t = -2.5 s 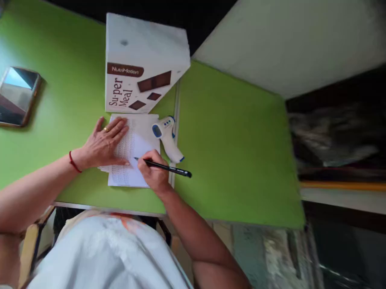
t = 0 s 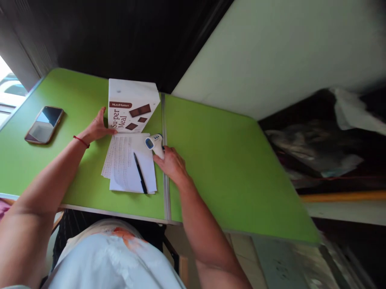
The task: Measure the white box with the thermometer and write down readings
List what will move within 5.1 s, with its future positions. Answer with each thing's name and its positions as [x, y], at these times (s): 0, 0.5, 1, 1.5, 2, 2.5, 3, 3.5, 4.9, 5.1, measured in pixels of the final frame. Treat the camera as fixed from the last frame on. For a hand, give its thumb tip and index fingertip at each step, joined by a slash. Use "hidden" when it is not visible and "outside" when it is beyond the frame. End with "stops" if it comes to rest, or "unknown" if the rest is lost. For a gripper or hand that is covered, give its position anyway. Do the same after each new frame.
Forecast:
white Super Meal box: [131, 107] [132, 98] [135, 95] [134, 98] [135, 97] [136, 99] [136, 100] [136, 101] [135, 105] [135, 105]
white and blue infrared thermometer: [157, 147] [141, 136] [139, 136] [139, 138] [139, 137] [140, 136] [139, 136] [140, 135] [158, 146] [157, 147]
left hand: [117, 129]/[111, 107] [117, 119]/[116, 117] [118, 120]/[117, 123] [120, 123]/[119, 121] [120, 123]/[119, 122] [121, 123]/[119, 122] [121, 123]/[119, 122] [121, 124]/[119, 122] [122, 129]/[113, 111] [118, 127]/[108, 120]
right hand: [153, 155]/[158, 153] [136, 141]/[137, 145] [135, 140]/[132, 147] [135, 142]/[132, 145] [136, 140]/[133, 147] [136, 140]/[134, 148] [136, 140]/[134, 147] [135, 140]/[134, 147] [152, 154]/[159, 149] [153, 153]/[159, 147]

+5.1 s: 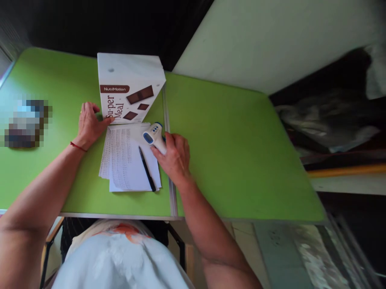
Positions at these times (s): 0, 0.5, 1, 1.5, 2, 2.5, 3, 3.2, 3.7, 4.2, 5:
black pen: [147, 169] [154, 164] [173, 172] [165, 179] [162, 178] [162, 178] [162, 178] [162, 177] stops
left hand: [111, 119]/[99, 112] [140, 179]/[138, 176] [145, 219]/[147, 188] [142, 207]/[147, 189] [141, 206]/[146, 189] [150, 226]/[147, 189] [149, 225]/[147, 189] [148, 218]/[146, 189] [143, 206]/[147, 188] stops
right hand: [153, 145]/[159, 138] [153, 157]/[143, 150] [154, 161]/[144, 158] [139, 168]/[142, 173] [137, 168]/[140, 172] [137, 169]/[141, 173] [137, 168]/[141, 172] [137, 168]/[142, 172] [139, 167]/[143, 171] stops

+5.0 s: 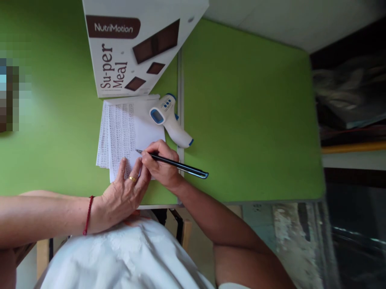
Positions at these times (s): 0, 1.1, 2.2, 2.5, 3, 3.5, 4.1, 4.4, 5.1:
white Super Meal box: [136, 45] [136, 45] [130, 35] [124, 12] [122, 11] [120, 11] [120, 12] [122, 9] [122, 8]
white and blue infrared thermometer: [169, 120] [169, 120] [161, 116] [163, 115] [141, 101] [135, 104] stops
black pen: [173, 163] [175, 164] [155, 177] stops
left hand: [144, 191]/[149, 173] [144, 193]/[149, 173] [111, 94]/[98, 60] [107, 75]/[98, 66] [104, 74]/[99, 78] [105, 80]/[98, 79] stops
right hand: [142, 151]/[146, 157] [144, 152]/[148, 157] [154, 128]/[164, 114] [156, 126]/[161, 117] [134, 109]/[134, 116] [128, 112]/[128, 117] stops

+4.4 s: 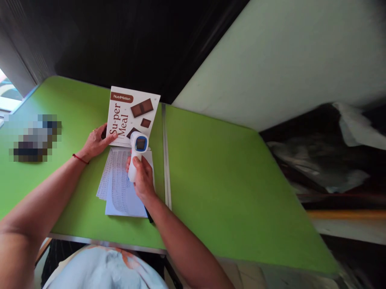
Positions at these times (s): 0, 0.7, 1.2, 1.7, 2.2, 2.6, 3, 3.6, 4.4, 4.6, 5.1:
white and blue infrared thermometer: [138, 153] [137, 154] [138, 154] [138, 153] [139, 153] [138, 154] [138, 154] [138, 154] [157, 157] stops
black pen: [148, 214] [148, 214] [148, 214] [148, 214] [148, 214] [148, 214] [148, 214] [148, 214] [148, 214] [148, 214] [149, 186]
left hand: [118, 134]/[115, 131] [119, 134]/[115, 131] [119, 134]/[116, 131] [119, 134]/[115, 132] [119, 134]/[115, 132] [119, 135]/[115, 131] [119, 135]/[115, 132] [120, 137]/[115, 130] [114, 136]/[107, 128] [116, 134]/[105, 134] [120, 155]/[115, 142]
right hand: [133, 157]/[131, 159] [132, 156]/[131, 158] [133, 157]/[132, 159] [133, 156]/[131, 160] [134, 155]/[131, 159] [134, 156]/[132, 159] [133, 156]/[131, 160] [133, 157]/[132, 160] [153, 164]/[159, 156] [150, 168]/[155, 165] [148, 176]/[139, 173]

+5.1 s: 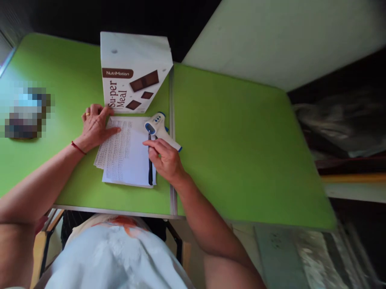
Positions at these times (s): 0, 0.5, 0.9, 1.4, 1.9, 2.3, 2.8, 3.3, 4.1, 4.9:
black pen: [150, 159] [181, 164] [166, 163] [161, 165] [160, 166] [161, 165] stops
left hand: [119, 130]/[112, 116] [125, 172]/[132, 129] [131, 168]/[134, 126] [129, 170]/[133, 127] [128, 169]/[131, 126] stops
right hand: [149, 149]/[140, 147] [163, 148]/[155, 143] [139, 154]/[141, 154] [137, 158]/[141, 163] stops

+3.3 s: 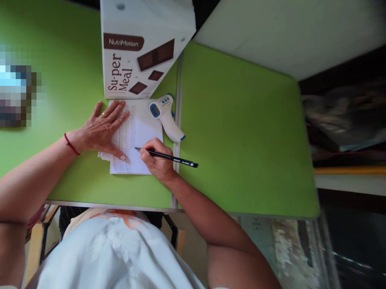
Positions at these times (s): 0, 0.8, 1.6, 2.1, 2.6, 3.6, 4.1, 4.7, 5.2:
white Super Meal box: [144, 45] [144, 45] [144, 45] [144, 45] [144, 45] [144, 45] [144, 45] [128, 37] [154, 48]
white and blue infrared thermometer: [166, 117] [166, 117] [166, 117] [166, 117] [166, 117] [166, 117] [166, 117] [165, 107] [158, 121]
black pen: [167, 157] [165, 158] [166, 158] [168, 157] [167, 157] [171, 156] [147, 158] [154, 163] [154, 163]
right hand: [140, 148]/[144, 155] [140, 149]/[144, 155] [140, 149]/[144, 155] [141, 148]/[145, 155] [140, 149]/[145, 156] [144, 147]/[145, 152] [151, 137]/[138, 131] [155, 128]/[157, 112] [148, 140]/[144, 134]

